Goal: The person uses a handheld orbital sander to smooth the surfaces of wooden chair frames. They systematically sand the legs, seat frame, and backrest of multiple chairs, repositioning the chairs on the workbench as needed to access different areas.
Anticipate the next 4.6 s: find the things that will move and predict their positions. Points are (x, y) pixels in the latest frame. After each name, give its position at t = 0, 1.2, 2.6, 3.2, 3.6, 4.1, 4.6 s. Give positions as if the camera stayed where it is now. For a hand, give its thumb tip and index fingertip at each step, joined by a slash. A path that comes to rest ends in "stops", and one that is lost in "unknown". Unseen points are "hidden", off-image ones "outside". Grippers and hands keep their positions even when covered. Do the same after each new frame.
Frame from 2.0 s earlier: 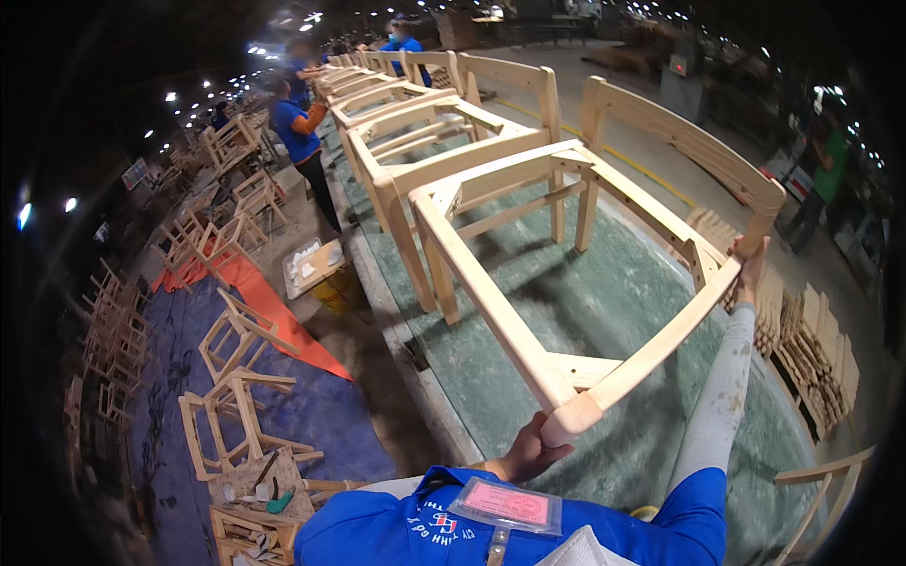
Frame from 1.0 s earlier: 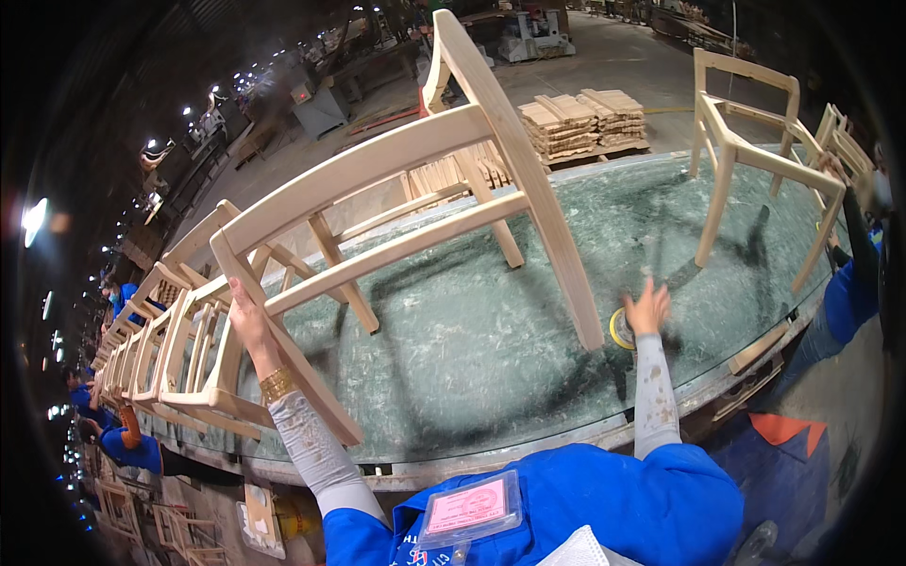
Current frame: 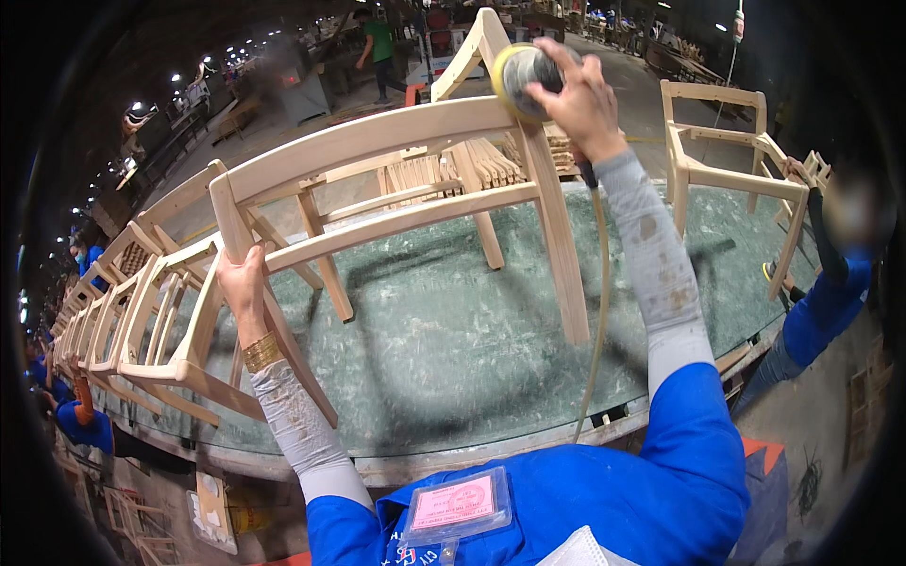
wooden chair frame: (403, 212) (376, 206) (372, 206) (379, 187) (393, 188) (395, 185) (385, 184)
orbital sander with yellow pad: (527, 81) (473, 115) (481, 136) (591, 276) (580, 189) (656, 354) (583, 338)
left hand: (255, 243)/(249, 242) (230, 242)/(227, 241) (236, 232)/(234, 232) (246, 212)/(242, 216) (252, 214)/(248, 219) (244, 205)/(242, 211) (253, 297)/(278, 293)
right hand: (532, 89)/(541, 44) (440, 117)/(451, 83) (452, 152)/(479, 99) (563, 304)/(590, 257) (555, 204)/(571, 156) (648, 364)/(679, 330) (588, 347)/(621, 299)

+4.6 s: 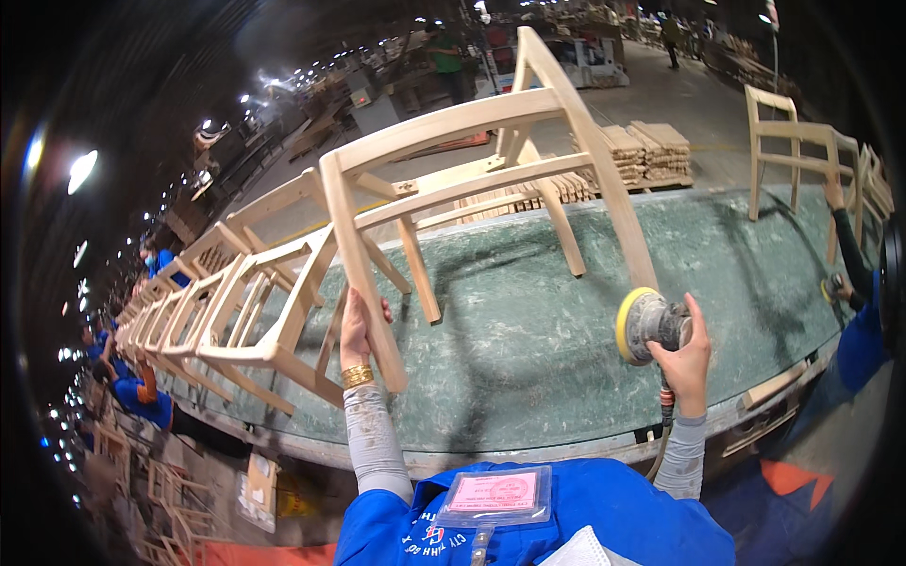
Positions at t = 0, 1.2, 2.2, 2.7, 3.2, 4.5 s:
wooden chair frame: (474, 191) (424, 219) (381, 221) (381, 216) (382, 208) (441, 222)
orbital sander with yellow pad: (651, 327) (496, 402) (320, 309) (327, 308) (326, 267) hidden
left hand: (349, 287)/(373, 286) (354, 278)/(388, 265) (412, 333)/(405, 298) (415, 333)/(411, 300) (415, 334)/(412, 304) (471, 420)/(468, 380)
right hand: (658, 342)/(689, 296) (519, 401)/(517, 367) (366, 294)/(322, 281) (379, 295)/(332, 282) (368, 258)/(331, 238) (447, 345)/(471, 318)

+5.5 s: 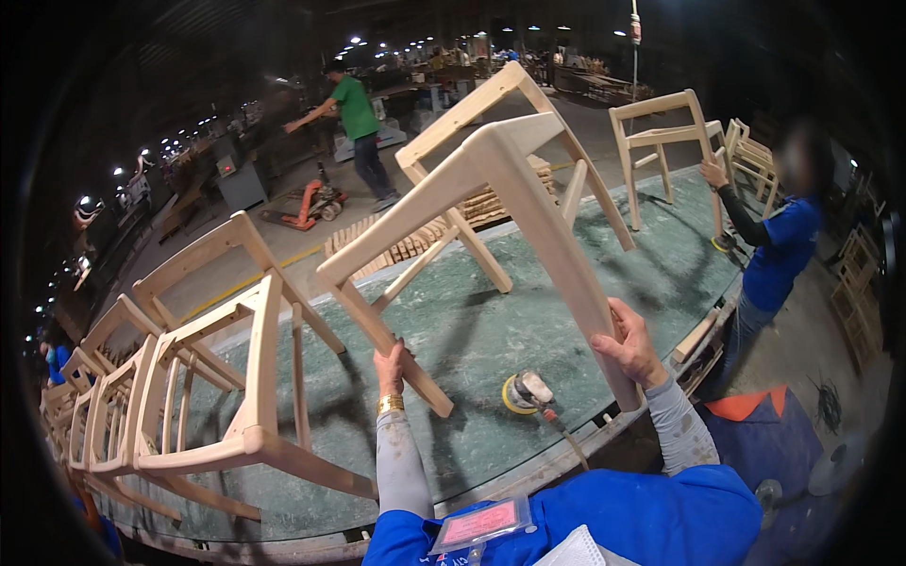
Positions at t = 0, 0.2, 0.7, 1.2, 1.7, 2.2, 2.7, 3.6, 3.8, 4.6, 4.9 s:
wooden chair frame: (481, 212) (487, 208) (459, 199) (467, 190) (473, 196) (474, 195) (475, 199) (471, 203) (479, 193) (480, 211) (462, 210)
orbital sander with yellow pad: (527, 393) (527, 393) (527, 393) (519, 395) (602, 361) (655, 286) (669, 308) (661, 291) (659, 282) (580, 338) (545, 354)
left hand: (400, 338)/(394, 335) (380, 318)/(371, 319) (353, 249)/(341, 247) (367, 245)/(349, 246) (364, 255)/(349, 254) (364, 265)/(352, 267) (364, 277)/(354, 278) (375, 278)/(360, 274) (382, 284)/(377, 285) (409, 324)/(435, 316) (413, 327)/(432, 306)
right hand: (593, 337)/(591, 300) (622, 294)/(612, 268) (583, 292)/(599, 264) (511, 397)/(512, 367) (601, 378)/(616, 338) (654, 308)/(667, 272) (664, 321)/(673, 285) (652, 309)/(666, 268) (660, 305)/(672, 264) (597, 347)/(606, 293) (576, 355)/(581, 298)

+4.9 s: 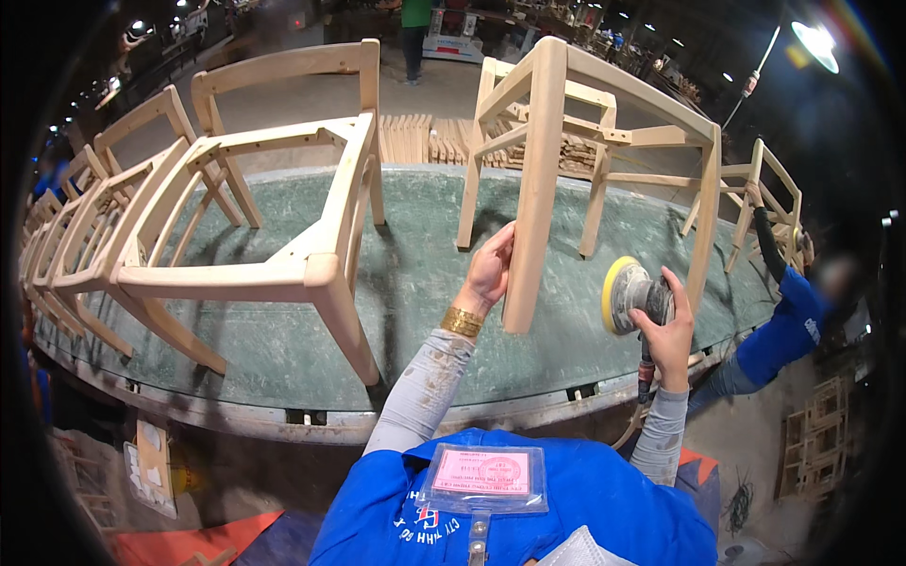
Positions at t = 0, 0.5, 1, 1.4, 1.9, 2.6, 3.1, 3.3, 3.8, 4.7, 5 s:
wooden chair frame: (587, 149) (585, 151) (584, 148) (594, 156) (621, 192) (643, 197) (653, 201) stops
wooden chair frame: (269, 205) (269, 205) (269, 205) (269, 205) (269, 205) (269, 205) (261, 200) (280, 205) (370, 155) (367, 133) (365, 141)
orbital sander with yellow pad: (636, 297) (535, 360) (483, 369) (489, 358) (489, 358) (489, 358) (489, 358) (489, 358) (489, 358) (493, 362) (489, 203)
left hand: (509, 224)/(531, 214) (522, 224)/(542, 212) (527, 223)/(545, 207) (548, 249)/(545, 233) (569, 325)/(559, 297) (435, 402)/(424, 402) (374, 332)/(355, 334) (373, 359)/(354, 361) (208, 292)/(225, 290) (206, 137)/(221, 165) (202, 157)/(220, 178)
right hand: (637, 314)/(664, 270) (547, 371)/(556, 329) (492, 380)/(499, 344) (663, 295)/(693, 284) (686, 306)/(691, 306) (661, 220)/(660, 198) (395, 86)/(372, 102) (430, 105)/(417, 108) (524, 108)/(515, 106) (480, 374)/(489, 338) (452, 247)/(474, 190)

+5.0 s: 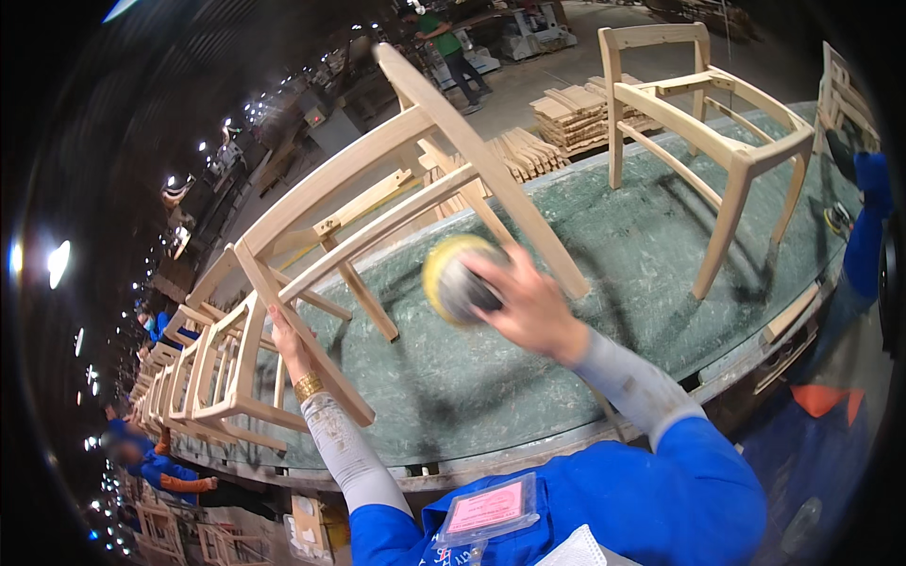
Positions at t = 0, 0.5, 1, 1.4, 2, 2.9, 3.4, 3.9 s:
wooden chair frame: (396, 226) (371, 243) (375, 237) (375, 240) (373, 229) (390, 227) (398, 225) (398, 225)
orbital sander with yellow pad: (466, 280) (400, 149) (399, 123) (398, 126) (440, 198) (454, 136) (544, 143) (465, 237)
right hand: (480, 311)/(467, 259) (381, 155)/(369, 119) (379, 137)/(372, 113) (384, 149)/(371, 108) (447, 212)/(433, 157) (472, 144)/(447, 103) (555, 144)/(552, 93) (483, 261)/(475, 211)

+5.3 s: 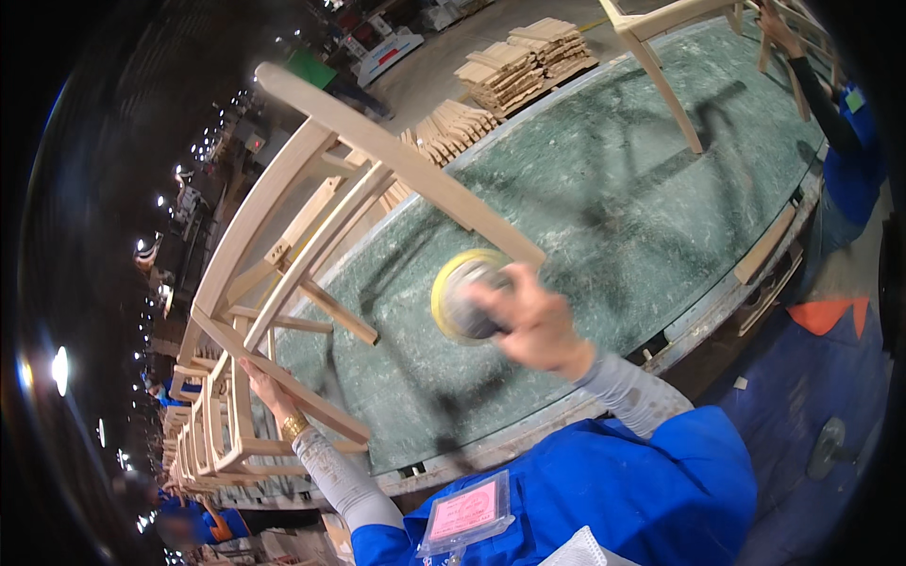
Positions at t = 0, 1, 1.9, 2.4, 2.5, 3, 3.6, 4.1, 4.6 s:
wooden chair frame: (333, 241) (327, 234) (333, 230) (297, 242) (291, 248) (284, 271) (276, 285) (266, 294) (259, 302)
orbital sander with yellow pad: (474, 296) (533, 240) (539, 222) (489, 320) (429, 326) (221, 324) (213, 216) (351, 404) (333, 426)
left hand: (239, 359)/(263, 357) (238, 349)/(263, 352) (240, 337)/(262, 338) (272, 347)/(286, 339) (273, 349)/(290, 336) (303, 353)/(324, 341) (294, 351)/(314, 335) stops
right hand: (503, 320)/(469, 283) (544, 259)/(531, 216) (552, 241)/(541, 196) (504, 331)/(491, 279) (449, 338)/(427, 291) (235, 324)/(197, 308) (216, 220)/(184, 194) (372, 418)/(338, 395) (351, 444)/(328, 435)

